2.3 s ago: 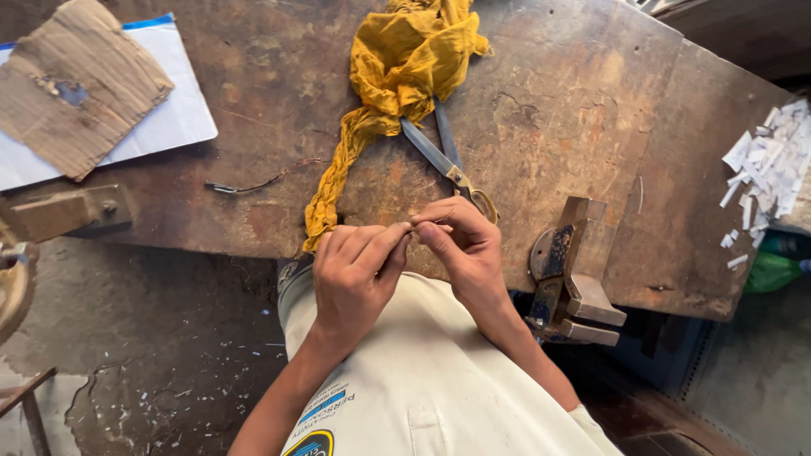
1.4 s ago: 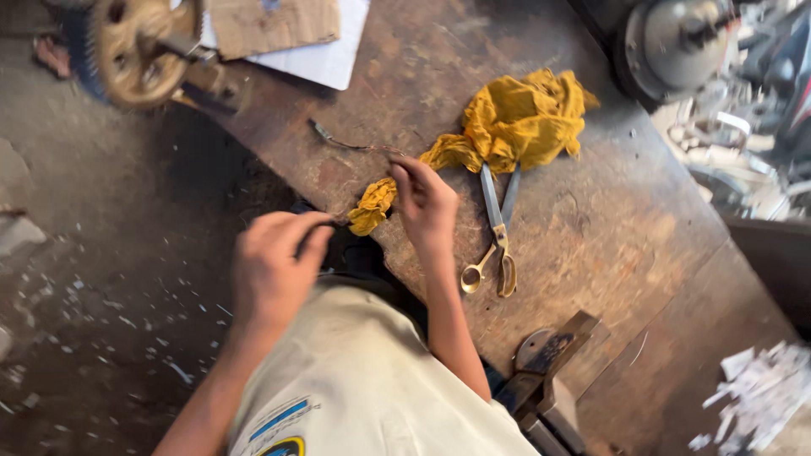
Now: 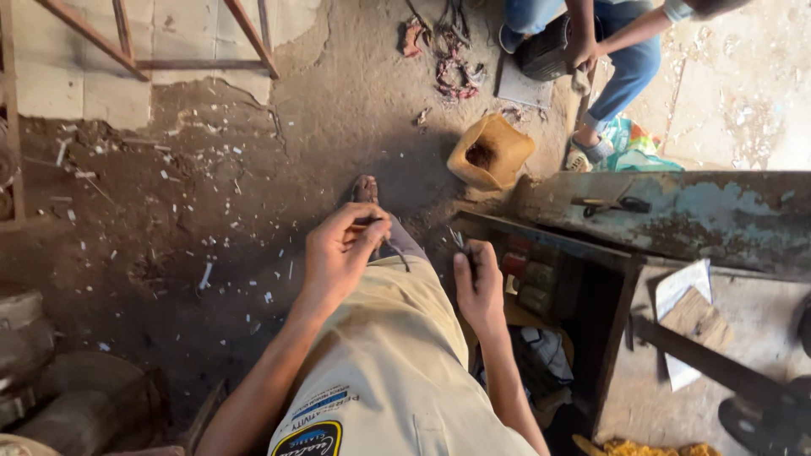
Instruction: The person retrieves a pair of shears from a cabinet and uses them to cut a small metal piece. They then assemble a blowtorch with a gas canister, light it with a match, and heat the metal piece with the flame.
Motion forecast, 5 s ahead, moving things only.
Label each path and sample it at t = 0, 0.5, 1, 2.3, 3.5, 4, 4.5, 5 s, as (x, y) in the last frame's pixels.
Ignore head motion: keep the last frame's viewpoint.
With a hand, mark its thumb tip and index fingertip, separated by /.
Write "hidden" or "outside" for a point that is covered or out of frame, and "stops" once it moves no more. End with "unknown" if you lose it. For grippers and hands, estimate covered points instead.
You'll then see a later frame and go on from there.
short black-sleeved copper wire: (395, 251) (464, 140) (472, 320) outside outside outside outside outside
short sleeved copper wire with pale tip: (460, 243) (490, 293) (532, 362) outside outside outside outside outside
left hand: (382, 227)/(383, 219) (477, 144)/(480, 152) (513, 351)/(511, 350) outside outside outside outside outside
right hand: (460, 255)/(463, 250) (500, 203)/(512, 187) (479, 352)/(503, 349) outside outside outside outside outside

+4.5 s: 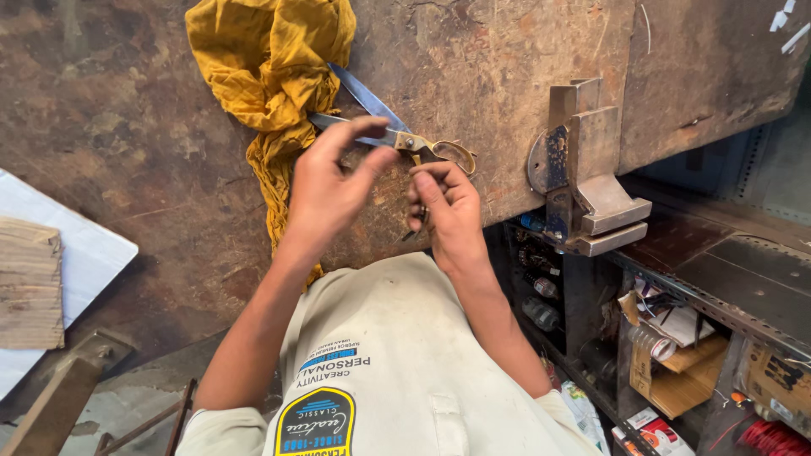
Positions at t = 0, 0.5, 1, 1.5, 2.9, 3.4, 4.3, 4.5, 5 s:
brass-handled shears: (404, 141) (404, 141) (404, 141) (404, 141) (410, 161) (424, 321) outside outside outside
yellow cloth: (271, 79) (271, 79) (271, 79) (271, 79) (259, 43) (237, 300) hidden hidden hidden
short black-sleeved copper wire: (368, 174) (382, 161) (396, 147) (425, 167) (383, 75) (383, 75) hidden hidden hidden
short sleeved copper wire with pale tip: (416, 223) (423, 194) (437, 146) (463, 154) (454, 157) stops
left hand: (388, 155)/(382, 128) (352, 94)/(353, 94) (397, 150)/(405, 139) (423, 167)/(417, 165) (355, 65)/(338, 18) (358, 374)/(332, 356) outside outside outside
right hand: (422, 181)/(420, 177) (427, 178)/(418, 175) (448, 141)/(449, 121) (447, 166)/(444, 158) (432, 195)/(431, 158) (439, 344)/(414, 331) outside outside outside

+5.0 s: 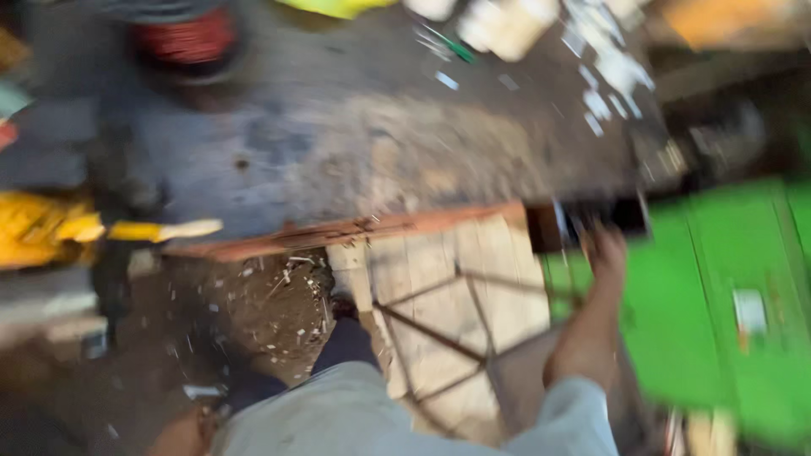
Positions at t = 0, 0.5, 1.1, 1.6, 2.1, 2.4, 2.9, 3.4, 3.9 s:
left hand: (220, 409)/(209, 401) (209, 448)/(205, 447) outside outside unknown
right hand: (592, 197)/(596, 206) (395, 172)/(401, 162) outside unknown

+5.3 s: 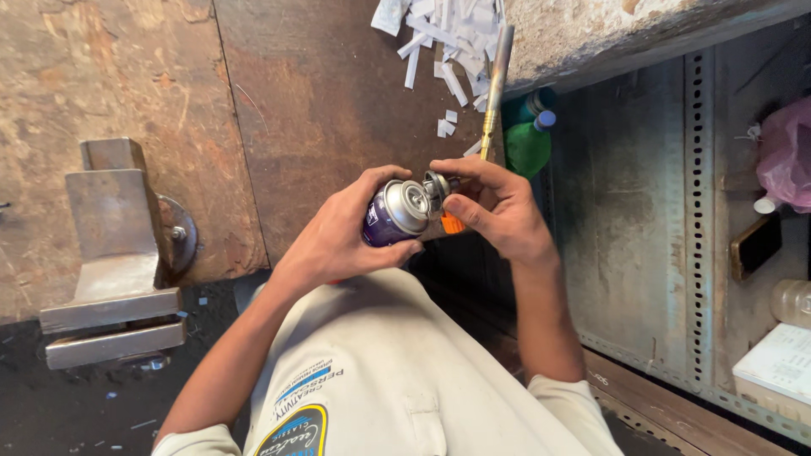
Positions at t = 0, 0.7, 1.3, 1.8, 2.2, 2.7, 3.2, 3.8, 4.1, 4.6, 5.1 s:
purple and red butane canister: (390, 215) (401, 118) (393, 114) (390, 109) (388, 113) (376, 116) (364, 127) (360, 180) (348, 241) (365, 244) (385, 256)
brass torch head with orange knob: (471, 171) (437, 94) (428, 79) (429, 73) (426, 68) (404, 72) (379, 74) (392, 51) (365, 116) (421, 125) (451, 185)
left hand: (410, 249)/(405, 172) (425, 145)/(413, 76) (415, 137)/(406, 71) (416, 131)/(401, 69) (413, 131)/(407, 71) (400, 139)/(400, 73) (395, 134)/(367, 78) (381, 133)/(365, 67) (373, 194)/(355, 130) (414, 217)/(397, 139) (439, 260)/(426, 166)
right hand: (448, 203)/(438, 166) (430, 115)/(420, 79) (421, 99)/(413, 68) (426, 91)/(420, 60) (428, 90)/(419, 62) (398, 99)/(394, 71) (383, 90)/(374, 63) (415, 159)/(410, 63) (393, 208)/(391, 133) (433, 172)/(422, 133) (478, 206)/(434, 166)

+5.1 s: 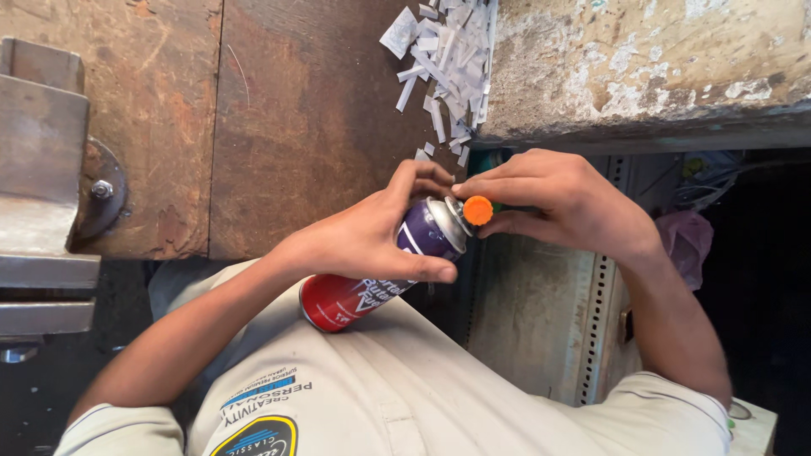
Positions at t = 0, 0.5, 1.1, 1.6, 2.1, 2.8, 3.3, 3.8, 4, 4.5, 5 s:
purple and red butane canister: (387, 263) (389, 263) (401, 243) (382, 212) (377, 204) (374, 192) (355, 142) (374, 156) (361, 170) (359, 145) (356, 146)
brass torch head with orange knob: (479, 206) (485, 213) (484, 223) (454, 210) (449, 197) (443, 199) (422, 112) (423, 131) (417, 138) (409, 123) (405, 138)
left hand: (447, 277)/(446, 184) (428, 290)/(428, 234) (420, 277)/(429, 208) (397, 249)/(408, 174) (403, 239)/(399, 166) (398, 226)/(389, 156) (378, 172)/(366, 95) (393, 203)/(400, 85) (382, 195)/(405, 136) (386, 182)/(407, 123) (397, 181)/(415, 114)
right hand: (488, 234)/(461, 185) (498, 243)/(465, 196) (490, 242)/(468, 202) (447, 235)/(425, 195) (435, 225)/(415, 192) (425, 218)/(417, 183) (420, 151)/(438, 129) (342, 197)/(365, 154) (329, 199)/(351, 155) (328, 173)/(361, 127) (326, 180)/(356, 138)

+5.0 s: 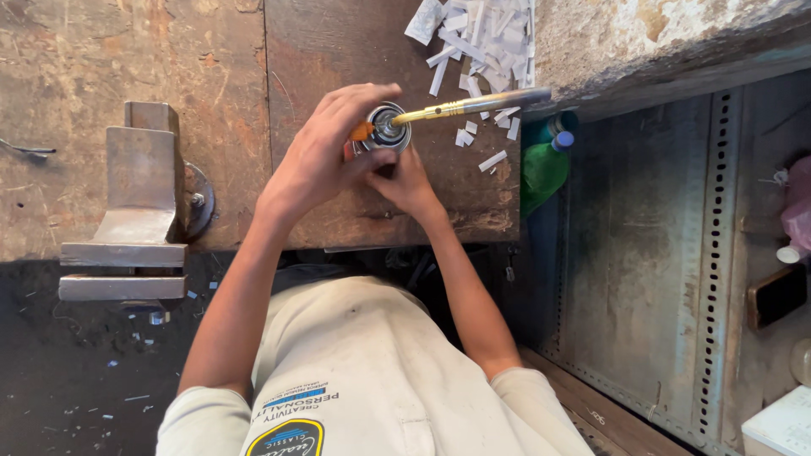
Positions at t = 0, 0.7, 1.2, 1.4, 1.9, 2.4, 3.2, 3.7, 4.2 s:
metal tool drawer: hidden hidden (370, 248) (376, 251) (400, 273) (395, 274) stops
small matchbox: hidden hidden hidden hidden hidden hidden (371, 279) (388, 294) (410, 282)
left hand: (391, 155)/(391, 89) (366, 128)/(352, 108) (343, 264)/(332, 255) (344, 254)/(333, 239) (351, 294)/(344, 279) (335, 298)/(330, 278) outside/(10, 330) outside outside
right hand: (364, 171)/(385, 127) (364, 163)/(400, 108) (403, 267)/(401, 252) (398, 266)/(400, 246) (410, 299)/(405, 288) (378, 253)/(372, 232) (362, 288)/(372, 265) (387, 287)/(385, 286) (401, 285)/(397, 286)

